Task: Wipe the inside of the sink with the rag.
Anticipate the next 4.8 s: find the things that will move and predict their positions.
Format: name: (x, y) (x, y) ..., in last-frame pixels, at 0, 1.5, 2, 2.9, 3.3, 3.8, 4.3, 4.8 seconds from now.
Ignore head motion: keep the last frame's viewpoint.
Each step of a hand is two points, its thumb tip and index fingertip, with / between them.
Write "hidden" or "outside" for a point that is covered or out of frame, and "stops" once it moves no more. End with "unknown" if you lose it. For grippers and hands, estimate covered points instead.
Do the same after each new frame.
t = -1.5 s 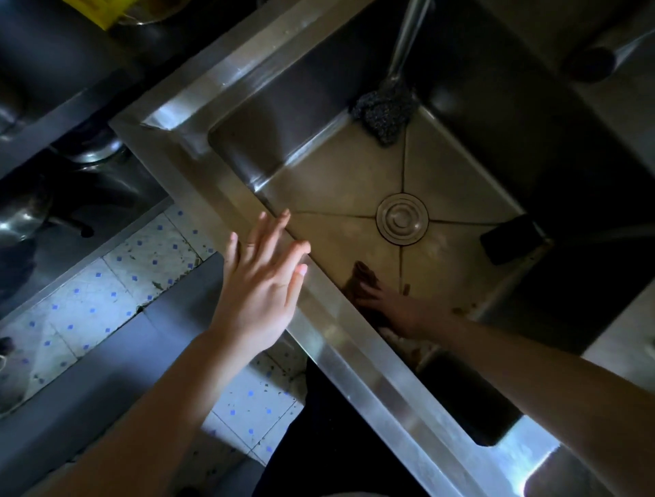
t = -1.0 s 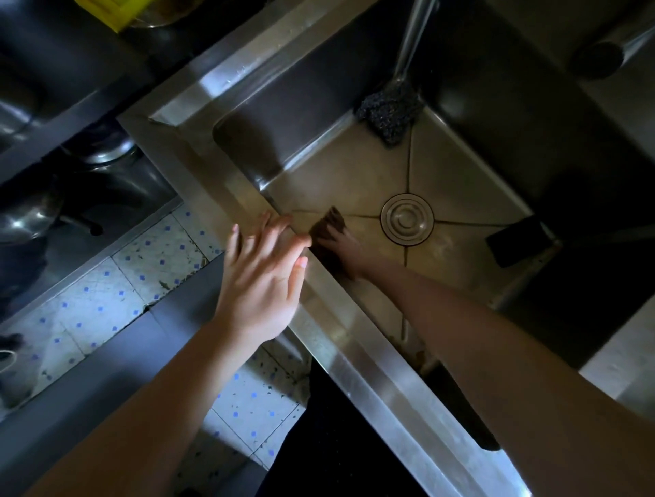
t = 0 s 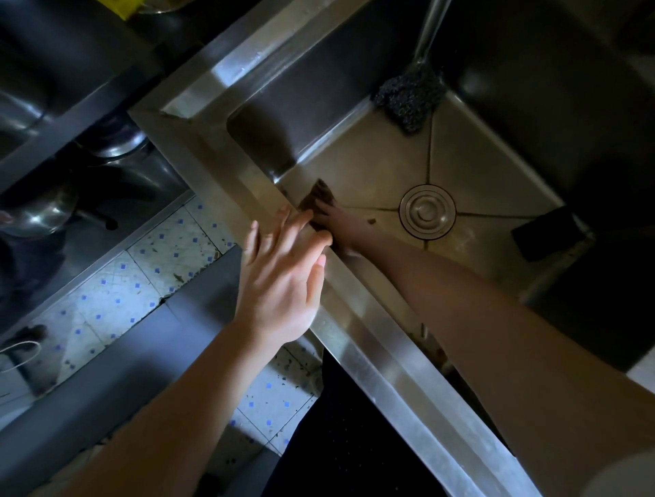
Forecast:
brown rag: (318, 202) (500, 293) (445, 342) (481, 304) (508, 268) (420, 256) (433, 245) (469, 253)
left hand: (314, 257)/(324, 243) (414, 327)/(401, 307) (411, 327)/(395, 314) (386, 284)/(365, 289) (364, 264)/(347, 274) (355, 239)/(343, 248) (347, 236)/(334, 248) (347, 255)/(336, 263)
right hand: (322, 233)/(306, 213) (494, 296)/(501, 283) (438, 333)/(436, 329) (460, 304)/(471, 296) (485, 276)/(495, 260) (425, 277)/(418, 250) (429, 273)/(419, 250) (470, 272)/(467, 249)

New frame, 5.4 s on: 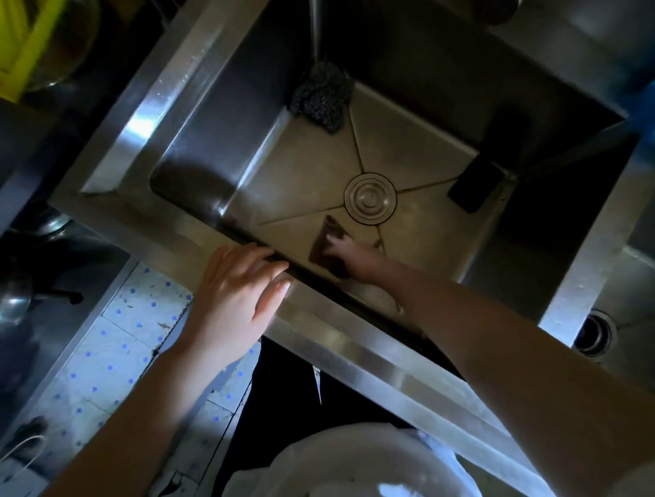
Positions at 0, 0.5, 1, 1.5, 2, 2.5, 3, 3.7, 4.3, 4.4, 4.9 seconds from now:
brown rag: (330, 246) (357, 276) (327, 218) (310, 238) (330, 178) (313, 192) (374, 145) (419, 137) (434, 169) (424, 165) (430, 202)
left hand: (282, 276)/(280, 268) (261, 269)/(262, 264) (241, 249)/(243, 246) (226, 216)/(231, 214) (214, 165)/(222, 159) (226, 116)/(234, 108) (265, 58)/(271, 48) (348, 6)/outside (395, 19)/outside (398, 18)/outside (402, 26)/outside
right hand: (337, 264)/(321, 250) (378, 297)/(348, 286) (336, 239)/(320, 214) (322, 259)/(301, 240) (333, 201)/(324, 176) (327, 208)/(309, 185) (366, 166)/(369, 142) (400, 145)/(419, 133) (419, 183)/(435, 164) (406, 182)/(424, 158) (420, 218)/(425, 202)

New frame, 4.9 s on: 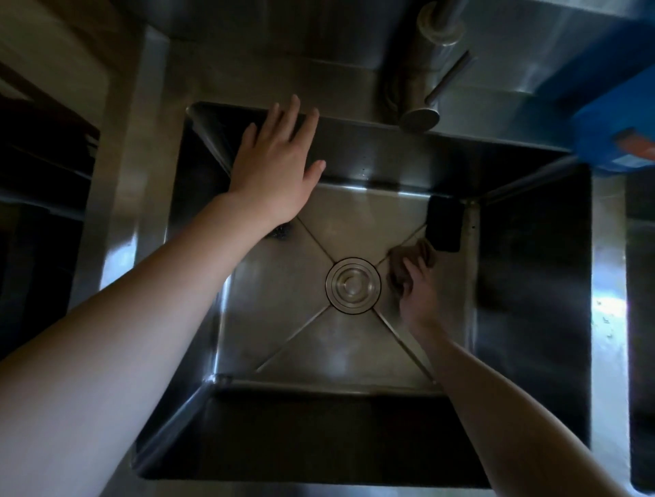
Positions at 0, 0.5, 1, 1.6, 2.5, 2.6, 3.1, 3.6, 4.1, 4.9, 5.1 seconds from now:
brown rag: (410, 261) (386, 296) (439, 329) (423, 366) (382, 341) (393, 349) (296, 362) (232, 349) (253, 262) (346, 217) (369, 211)
left hand: (322, 157)/(313, 104) (324, 248)/(325, 197) (319, 381)/(318, 331) (320, 469)/(313, 416) (310, 472)/(294, 414) (305, 469)/(289, 414) (248, 460)/(234, 412) (182, 394)/(172, 354) (178, 321)/(163, 287) (260, 232)/(251, 198) (281, 197)/(272, 151)
right hand: (409, 282)/(405, 262) (393, 323)/(381, 297) (430, 345)/(435, 324) (433, 387)/(413, 377) (405, 357)/(371, 341) (415, 367)/(382, 354) (313, 377)/(288, 376) (247, 380)/(224, 366) (268, 280)/(249, 257) (347, 233)/(342, 212) (361, 231)/(366, 207)

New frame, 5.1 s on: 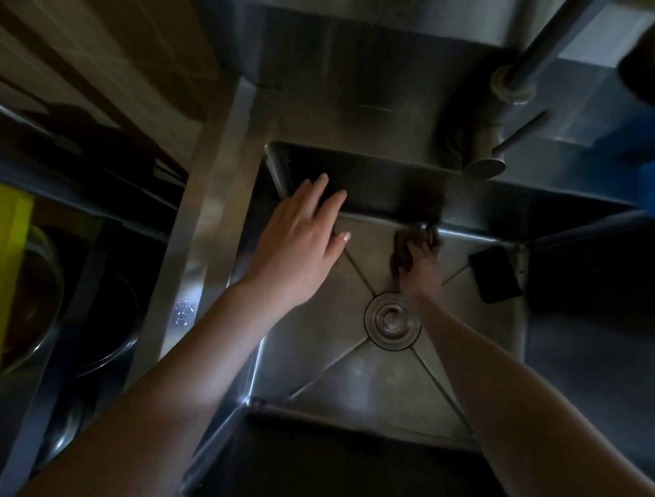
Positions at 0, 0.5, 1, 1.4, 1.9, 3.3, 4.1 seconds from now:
brown rag: (413, 247) (417, 261) (436, 206) (369, 220) (423, 223) (352, 315) (351, 431)
left hand: (345, 231)/(339, 188) (356, 191)/(354, 144) (328, 184)/(356, 136) (326, 183)/(356, 135) (332, 187)/(357, 138) (337, 210)/(355, 147) (263, 375)/(276, 320)
right hand: (404, 266)/(410, 243) (414, 275)/(419, 254) (431, 202)/(445, 204) (385, 198)/(390, 195) (430, 215)/(429, 216) (362, 341)/(339, 322) (363, 433)/(351, 437)

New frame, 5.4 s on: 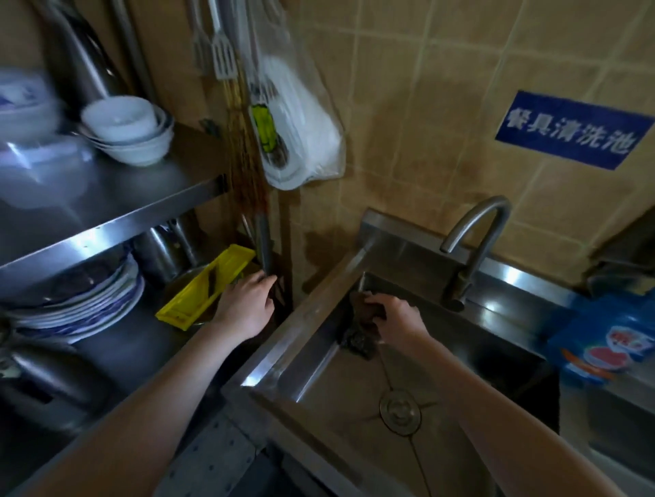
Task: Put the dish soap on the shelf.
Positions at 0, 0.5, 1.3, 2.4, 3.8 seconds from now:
brown rag: (364, 309) (293, 258) (156, 174) (158, 181) (158, 181)
left hand: (272, 295)/(275, 270) (174, 265)/(177, 236) (69, 206)/(78, 187) (209, 214)/(218, 197) (587, 311)/(596, 288)
right hand: (377, 318)/(363, 298) (298, 253)/(280, 240) (161, 169)/(143, 161) (297, 223)/(289, 228) outside

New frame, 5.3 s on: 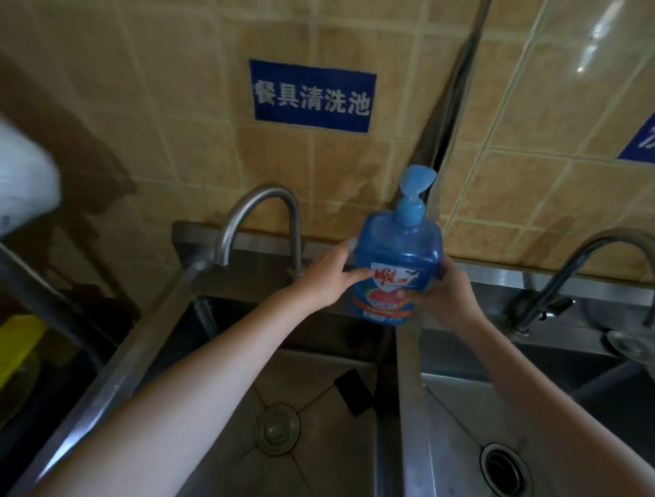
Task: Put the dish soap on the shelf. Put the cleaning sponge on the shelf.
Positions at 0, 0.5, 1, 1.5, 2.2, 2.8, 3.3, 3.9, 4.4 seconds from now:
blue dish soap pump bottle: (394, 268) (178, 238) outside hidden hidden hidden hidden hidden hidden
left hand: (375, 269)/(370, 235) (141, 239)/(135, 182) outside unknown
right hand: (393, 299)/(408, 256) (206, 272)/(223, 204) outside unknown

